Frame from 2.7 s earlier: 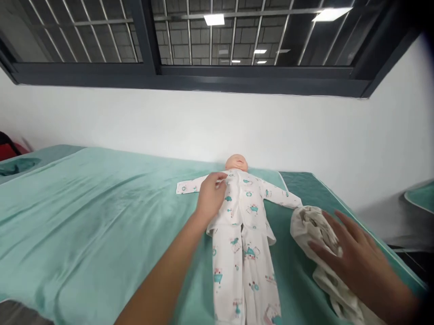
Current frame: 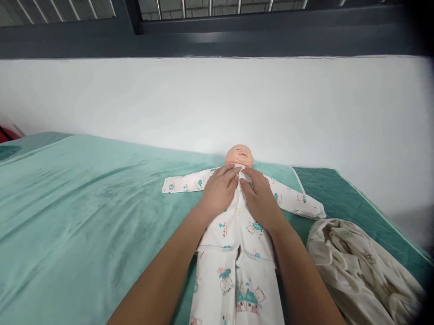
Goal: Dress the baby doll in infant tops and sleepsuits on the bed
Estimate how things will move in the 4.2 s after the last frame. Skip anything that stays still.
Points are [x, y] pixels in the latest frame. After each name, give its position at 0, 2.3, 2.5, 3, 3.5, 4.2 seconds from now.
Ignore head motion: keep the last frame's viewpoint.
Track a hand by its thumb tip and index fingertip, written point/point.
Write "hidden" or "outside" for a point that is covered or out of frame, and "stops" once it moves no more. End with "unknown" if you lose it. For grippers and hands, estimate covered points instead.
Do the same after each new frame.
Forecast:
left hand: [235, 176]/[243, 168] [235, 192]/[243, 182] [236, 192]/[243, 183] [236, 192]/[242, 186] [236, 192]/[243, 185] [233, 191]/[246, 185]

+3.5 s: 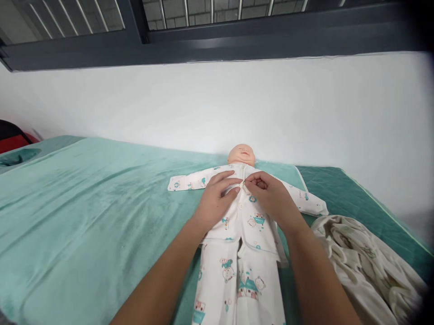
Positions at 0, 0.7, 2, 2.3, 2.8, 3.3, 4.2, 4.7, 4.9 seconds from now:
white printed baby top: [242, 205] [242, 204] [241, 207] [241, 208] [241, 208] [241, 207] [274, 201] [203, 219] [203, 216]
left hand: [238, 188]/[245, 182] [235, 188]/[247, 182] [240, 207]/[241, 210] [238, 206]/[240, 210] [240, 213]/[241, 208] [241, 209]/[239, 208] [186, 174]/[186, 171] [210, 179]/[218, 170] [203, 180]/[213, 170]
right hand: [247, 183]/[246, 184] [246, 183]/[249, 178] [245, 209]/[246, 209] [244, 208]/[246, 208] [248, 205]/[247, 211] [246, 204]/[246, 207] [294, 196]/[297, 187] [272, 189]/[268, 178] [284, 187]/[276, 181]

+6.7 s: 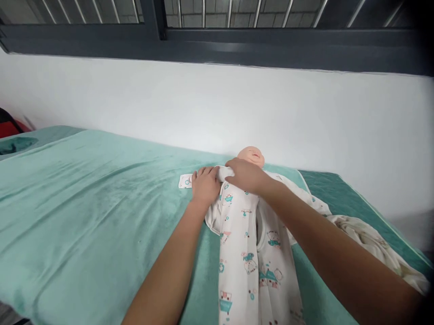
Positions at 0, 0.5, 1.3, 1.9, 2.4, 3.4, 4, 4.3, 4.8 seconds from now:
baby doll: [250, 158] [252, 158] [264, 156] [250, 162] [250, 162] [248, 158] [246, 160] [247, 160] [245, 155]
white printed baby top: [214, 214] [215, 215] [220, 208] [215, 213] [296, 209] [305, 208] [302, 209] stops
left hand: [215, 178]/[219, 167] [214, 175]/[219, 168] [201, 182]/[205, 168] [212, 180]/[215, 169] [232, 180]/[240, 172] [275, 185]/[278, 182] [280, 193]/[282, 184] [281, 195]/[281, 192] [290, 189]/[285, 180]
right hand: [229, 177]/[226, 170] [224, 180]/[219, 172] [238, 171]/[232, 162] [281, 182]/[279, 174] [297, 198]/[289, 184] [309, 194]/[303, 184] [301, 194]/[297, 188] [299, 193]/[298, 190] [314, 194]/[311, 187]

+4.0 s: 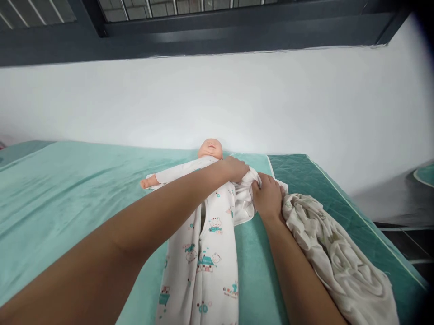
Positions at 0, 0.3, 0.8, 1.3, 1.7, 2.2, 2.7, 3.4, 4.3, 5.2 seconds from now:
baby doll: [210, 154] [210, 154] [206, 150] [193, 149] [202, 153] [199, 158] stops
white printed baby pants: [201, 246] [201, 246] [201, 246] [201, 246] [201, 246] [201, 246] [201, 246] [194, 240] [191, 247] [193, 266]
left hand: [239, 183]/[244, 173] [239, 185]/[242, 182] [245, 179]/[244, 170] [232, 174]/[230, 166] [245, 180]/[241, 170] [181, 171]/[186, 165] [185, 174]/[189, 166] [184, 173]/[186, 165] [196, 186]/[195, 176] [187, 202]/[185, 204]
right hand: [257, 181]/[256, 176] [257, 181]/[258, 178] [267, 180]/[268, 174] [271, 181]/[273, 177] [260, 176]/[268, 170] [246, 186]/[246, 169] [219, 189]/[220, 174] [214, 166]/[218, 162] [206, 177]/[204, 179] [208, 203]/[215, 197]

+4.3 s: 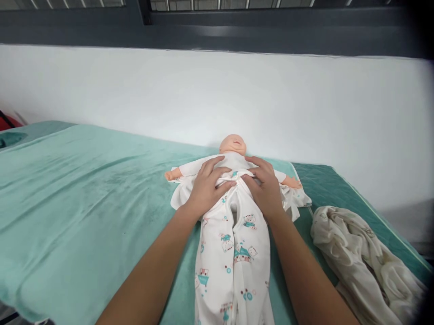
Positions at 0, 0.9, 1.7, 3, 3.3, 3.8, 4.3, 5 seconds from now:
white printed baby pants: [234, 246] [234, 267] [238, 277] [236, 291] [237, 302] [236, 310] outside hidden
left hand: [234, 183]/[233, 173] [225, 198]/[221, 199] [214, 214]/[214, 212] [212, 269]/[213, 252] [219, 267]/[215, 246] outside/[219, 300] outside unknown
right hand: [245, 174]/[242, 176] [244, 202]/[251, 197] [263, 223]/[260, 228] [258, 231]/[258, 239] [260, 266]/[276, 294] outside/[257, 293] outside unknown

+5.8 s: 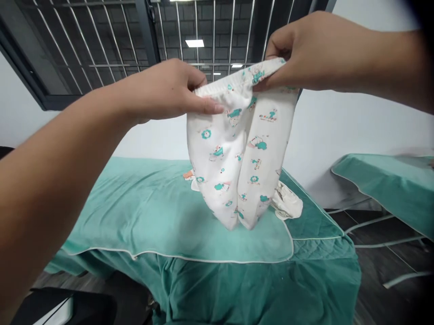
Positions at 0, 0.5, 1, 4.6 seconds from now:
white printed baby pants: [241, 144] [228, 164] [225, 159] [185, 215]
left hand: [207, 108]/[192, 106] [199, 106]/[190, 110] [228, 106]/[224, 103] [175, 172]/[174, 171]

